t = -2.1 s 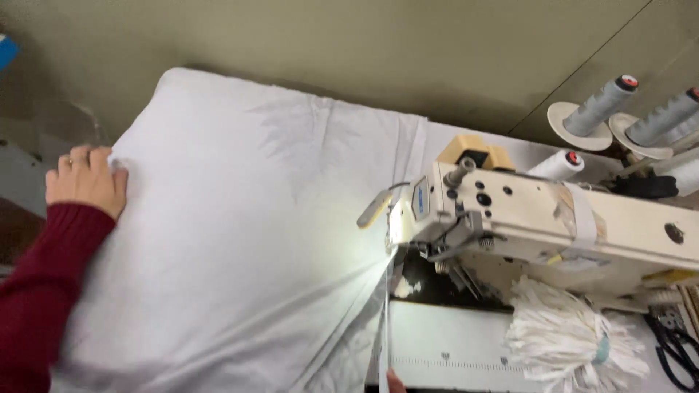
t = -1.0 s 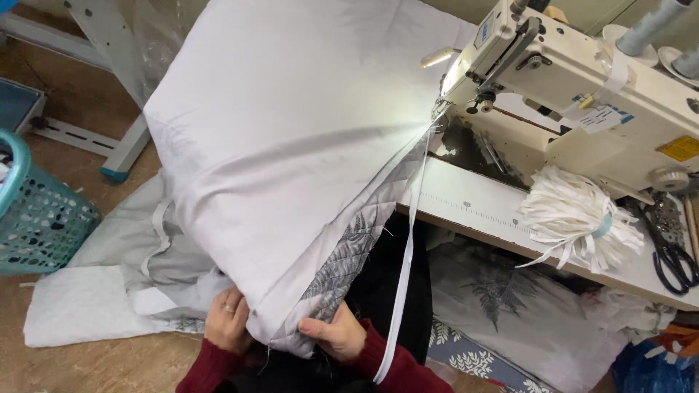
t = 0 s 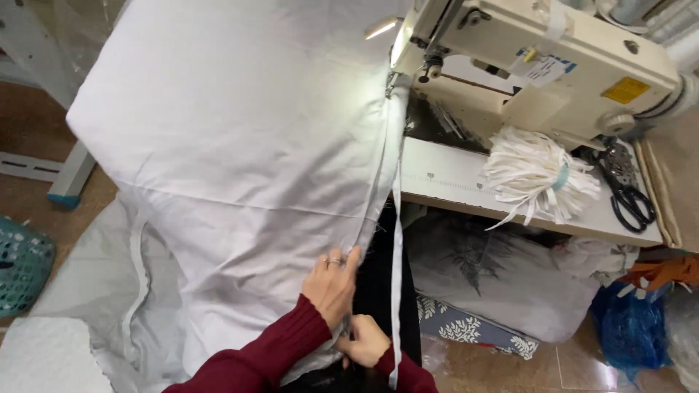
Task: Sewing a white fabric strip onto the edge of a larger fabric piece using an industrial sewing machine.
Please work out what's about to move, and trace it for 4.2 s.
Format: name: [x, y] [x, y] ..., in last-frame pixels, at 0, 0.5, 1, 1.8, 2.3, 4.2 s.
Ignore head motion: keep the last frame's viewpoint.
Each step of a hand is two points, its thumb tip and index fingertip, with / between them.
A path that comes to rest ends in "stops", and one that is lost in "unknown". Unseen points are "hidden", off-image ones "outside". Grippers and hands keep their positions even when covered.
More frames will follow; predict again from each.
large grey fern-print quilted fabric: [251, 175] [268, 149] [275, 138] [254, 148] [263, 149] [280, 179]
long white fabric strip: [398, 240] [398, 240] [379, 230] [344, 224] [331, 213] outside
left hand: [341, 273]/[355, 249] [292, 207]/[295, 196] [400, 350]/[398, 355] [308, 301]/[297, 312] [316, 291]/[321, 283] [380, 357]/[365, 359]
right hand: [334, 343]/[338, 348] [327, 341]/[336, 347] [401, 258]/[361, 269] [338, 280]/[315, 263] [328, 307]/[326, 286] [422, 345]/[399, 339]

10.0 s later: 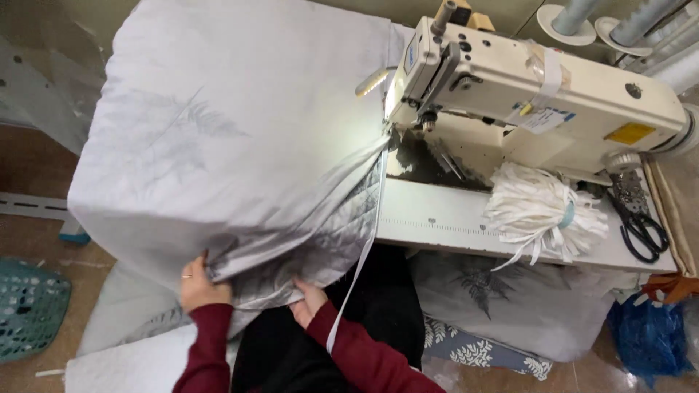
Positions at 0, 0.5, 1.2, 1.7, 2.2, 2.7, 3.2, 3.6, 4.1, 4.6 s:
large grey fern-print quilted fabric: [240, 164] [240, 221] [248, 220] [248, 220] [250, 226] [266, 242] [252, 243] [246, 240] [274, 227] [278, 225]
long white fabric strip: [366, 251] [366, 251] [349, 267] [365, 281] [366, 280] [372, 288] [373, 284] [373, 274] outside outside
left hand: [218, 286]/[206, 252] outside/[77, 362] [339, 368]/[354, 379] [372, 341]/[347, 354] outside outside [224, 289]/[213, 276] [198, 352]/[191, 356] [345, 374]/[355, 373] [374, 375]/[376, 378]
right hand: [292, 276]/[290, 271] outside [402, 338]/[372, 324] outside [350, 358]/[342, 346] outside/[361, 386] [360, 387]/[355, 382] [369, 372]/[358, 377] [367, 380]/[362, 372] [369, 385]/[386, 384]

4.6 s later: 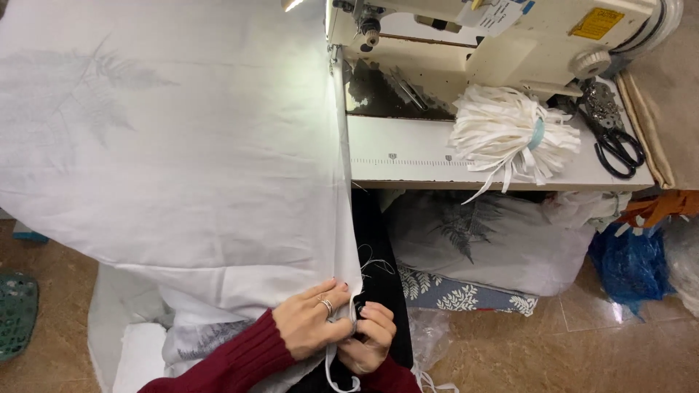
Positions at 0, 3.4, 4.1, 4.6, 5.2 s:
large grey fern-print quilted fabric: [202, 164] [257, 44] [196, 90] [204, 87] [178, 116]
long white fabric strip: [331, 366] hidden hidden hidden [318, 127]
left hand: [338, 319]/[342, 322] outside [22, 18]/[22, 9] outside [220, 246]/[191, 217]
right hand: [338, 331]/[355, 328] [343, 86]/[337, 93] unknown

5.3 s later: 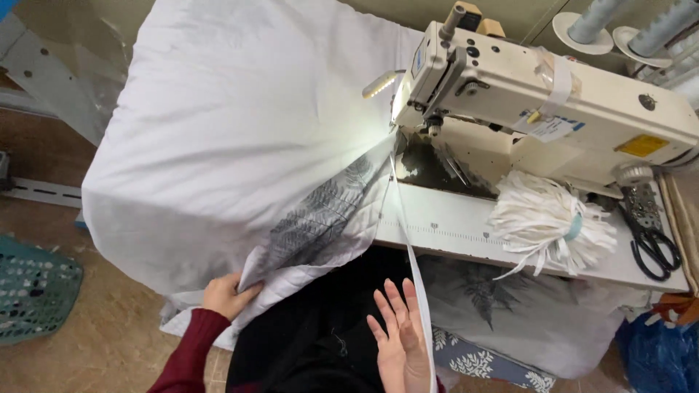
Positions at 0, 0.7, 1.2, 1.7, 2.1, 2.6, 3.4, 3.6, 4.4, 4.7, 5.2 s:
large grey fern-print quilted fabric: [251, 164] [272, 199] [256, 202] [242, 225] [247, 258] [235, 241] [256, 212] [254, 195] [251, 196] [251, 196] [261, 211]
long white fabric strip: [413, 262] outside outside outside [400, 321] [333, 356] [389, 314] [384, 293] [401, 313] [372, 291] [402, 332]
left hand: [260, 286]/[251, 287] [151, 346]/[151, 340] [187, 388]/[180, 369] outside outside [347, 349]/[359, 324] [190, 235]/[197, 212] [329, 281]/[318, 278] [345, 340]/[352, 341] [343, 345]/[328, 354] outside
right hand: [405, 313]/[406, 282] [258, 344]/[261, 306] [230, 387]/[227, 385] outside [416, 345]/[381, 361] outside [359, 363]/[364, 385] [346, 369]/[357, 390] [374, 373]/outside [349, 384]/[353, 389] [353, 380]/[339, 370]

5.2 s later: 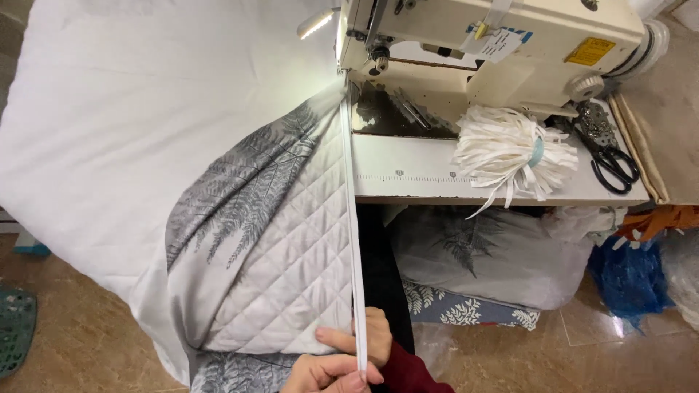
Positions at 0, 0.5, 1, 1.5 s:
large grey fern-print quilted fabric: [197, 169] [215, 175] [195, 190] [185, 198]
long white fabric strip: [355, 240] [350, 230] [328, 241] [300, 248]
left hand: [369, 378]/[384, 382] [346, 392]/outside [348, 392]/outside [275, 321]/[267, 320]
right hand: [335, 338]/[319, 331] [336, 346]/[330, 339] [331, 348]/[333, 352] [328, 354]/[331, 352]

